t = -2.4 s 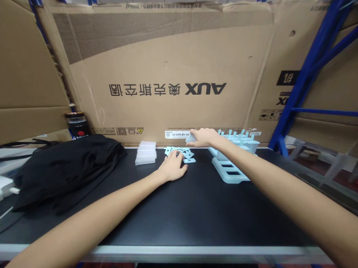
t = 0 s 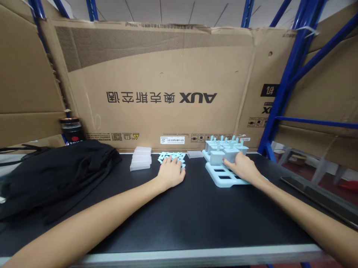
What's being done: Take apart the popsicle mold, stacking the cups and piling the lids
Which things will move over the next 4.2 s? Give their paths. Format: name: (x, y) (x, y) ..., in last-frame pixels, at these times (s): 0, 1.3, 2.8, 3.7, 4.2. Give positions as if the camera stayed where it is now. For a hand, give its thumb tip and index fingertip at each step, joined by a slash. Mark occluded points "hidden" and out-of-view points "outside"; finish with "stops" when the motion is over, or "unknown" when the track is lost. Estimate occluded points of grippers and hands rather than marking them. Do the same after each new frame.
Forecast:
translucent popsicle cup: (231, 156) (189, 152) (198, 157) (195, 157) (195, 157)
translucent popsicle cup: hidden hidden (224, 160) (206, 140) (180, 144)
light blue popsicle lid: (231, 150) (181, 157) hidden hidden hidden
light blue popsicle lid: hidden hidden (224, 154) (202, 137) (175, 145)
left hand: (185, 168)/(181, 165) (183, 177)/(182, 169) (200, 161)/(196, 157) (185, 178)/(182, 170) (183, 178)/(179, 171)
right hand: (224, 158)/(234, 159) (191, 159)/(188, 151) (216, 163)/(226, 167) (204, 147)/(205, 139) (173, 153)/(177, 143)

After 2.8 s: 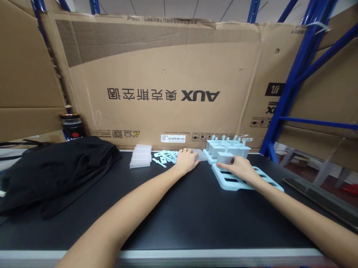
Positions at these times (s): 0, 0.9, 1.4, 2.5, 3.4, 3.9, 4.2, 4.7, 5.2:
translucent popsicle cup: (225, 159) (208, 139) (182, 142) (202, 162) stops
translucent popsicle cup: hidden hidden hidden (249, 145) (253, 140) (190, 143) (181, 142) (191, 143) (194, 148)
light blue popsicle lid: (225, 153) (204, 136) (176, 143) hidden hidden hidden hidden hidden hidden
light blue popsicle lid: hidden hidden hidden (249, 139) (255, 134) (184, 143) (176, 144) hidden hidden
left hand: (200, 160)/(196, 156) (185, 177)/(182, 169) (183, 176)/(179, 169) (201, 167)/(199, 160) (195, 165)/(190, 157) (185, 174)/(180, 171) (180, 175)/(175, 174) stops
right hand: (217, 163)/(228, 166) (205, 146)/(206, 138) (173, 151)/(178, 141) (236, 146)/(244, 140) (241, 143)/(251, 141) (180, 150)/(186, 143) (173, 150)/(179, 141) (187, 151)/(187, 143) (196, 151)/(189, 147)

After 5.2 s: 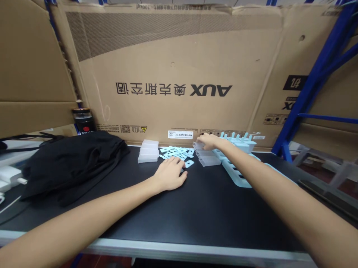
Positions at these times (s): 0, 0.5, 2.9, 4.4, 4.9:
translucent popsicle cup: hidden hidden (256, 133) (211, 146) (214, 138)
light blue popsicle lid: hidden hidden (259, 132) (193, 150) (194, 148)
right hand: (205, 148)/(197, 144) (206, 138)/(203, 134) (243, 135)/(252, 135) (207, 158)/(205, 146) (210, 151)/(209, 134)

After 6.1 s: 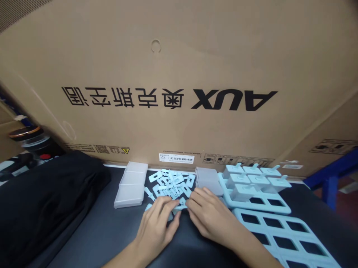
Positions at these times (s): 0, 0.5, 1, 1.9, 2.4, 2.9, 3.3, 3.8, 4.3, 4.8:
translucent popsicle cup: (243, 194) (243, 195) (244, 196) (205, 185) (185, 180) (222, 224) (213, 206) stops
light blue popsicle lid: (180, 206) (226, 190) hidden hidden hidden hidden hidden hidden hidden hidden
light blue popsicle lid: (244, 188) (245, 189) (245, 189) (196, 179) (173, 185) hidden hidden hidden hidden hidden
light blue popsicle lid: hidden (181, 210) (189, 224) (186, 242) hidden hidden hidden hidden hidden hidden
left hand: (175, 212)/(178, 202) (177, 222)/(178, 225) (188, 232)/(187, 228) (181, 250)/(183, 248) (167, 224)/(171, 214) (171, 229)/(174, 223) (172, 230)/(175, 226) (176, 245)/(180, 244) (175, 247)/(179, 248) (174, 246)/(177, 248)
right hand: (192, 206)/(192, 212) (218, 190)/(220, 178) (232, 193)/(250, 205) (202, 193)/(202, 170) (172, 191)/(180, 162) (223, 238)/(214, 216) (221, 216)/(213, 207) (263, 189)/(280, 185) (264, 188)/(274, 194) (263, 188)/(276, 191)

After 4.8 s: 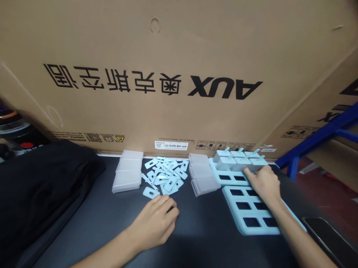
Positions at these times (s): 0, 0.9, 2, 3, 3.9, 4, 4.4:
translucent popsicle cup: (258, 166) (196, 166) (208, 164) (200, 158) (200, 158) (200, 158) hidden
translucent popsicle cup: (242, 166) (242, 166) (242, 166) (242, 166) (247, 162) (254, 161) (210, 158)
light blue popsicle lid: (259, 161) (184, 165) hidden hidden hidden hidden hidden
light blue popsicle lid: (243, 160) (243, 160) (243, 160) (243, 160) (251, 155) (258, 155) (204, 155)
left hand: (172, 217)/(175, 218) (169, 207)/(171, 208) stops
right hand: (245, 167)/(255, 169) (188, 172)/(195, 165) (206, 170)/(205, 157) (242, 169)/(249, 162) (237, 164)/(248, 165) (242, 163)/(252, 163) (210, 165)/(212, 157)

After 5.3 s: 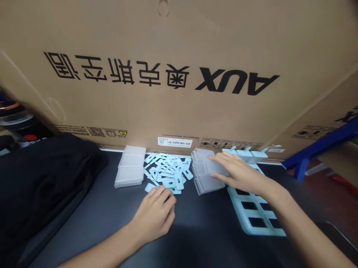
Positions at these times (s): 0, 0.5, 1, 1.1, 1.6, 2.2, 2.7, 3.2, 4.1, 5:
translucent popsicle cup: (233, 165) (233, 165) (233, 165) (233, 165) (233, 166) (232, 157) (205, 161) (200, 164) (208, 150) (205, 155)
light blue popsicle lid: (234, 159) (234, 159) (234, 159) (235, 159) (235, 160) (235, 151) (195, 159) (189, 163) hidden hidden
left hand: (172, 205)/(173, 207) (173, 205)/(174, 207) (173, 206)/(175, 208) (174, 206)/(175, 207) (173, 206)/(175, 208) (173, 205)/(175, 207) (172, 205)/(173, 207) (172, 205)/(173, 206) (172, 205)/(173, 206) (177, 211)/(181, 209)
right hand: (212, 174)/(208, 159) (213, 171)/(210, 167) (224, 167)/(236, 170) (224, 166)/(234, 172) (225, 165)/(235, 170) (227, 166)/(233, 159) (202, 169)/(202, 153) (191, 171)/(193, 156) (207, 155)/(202, 141) (222, 181)/(217, 164)

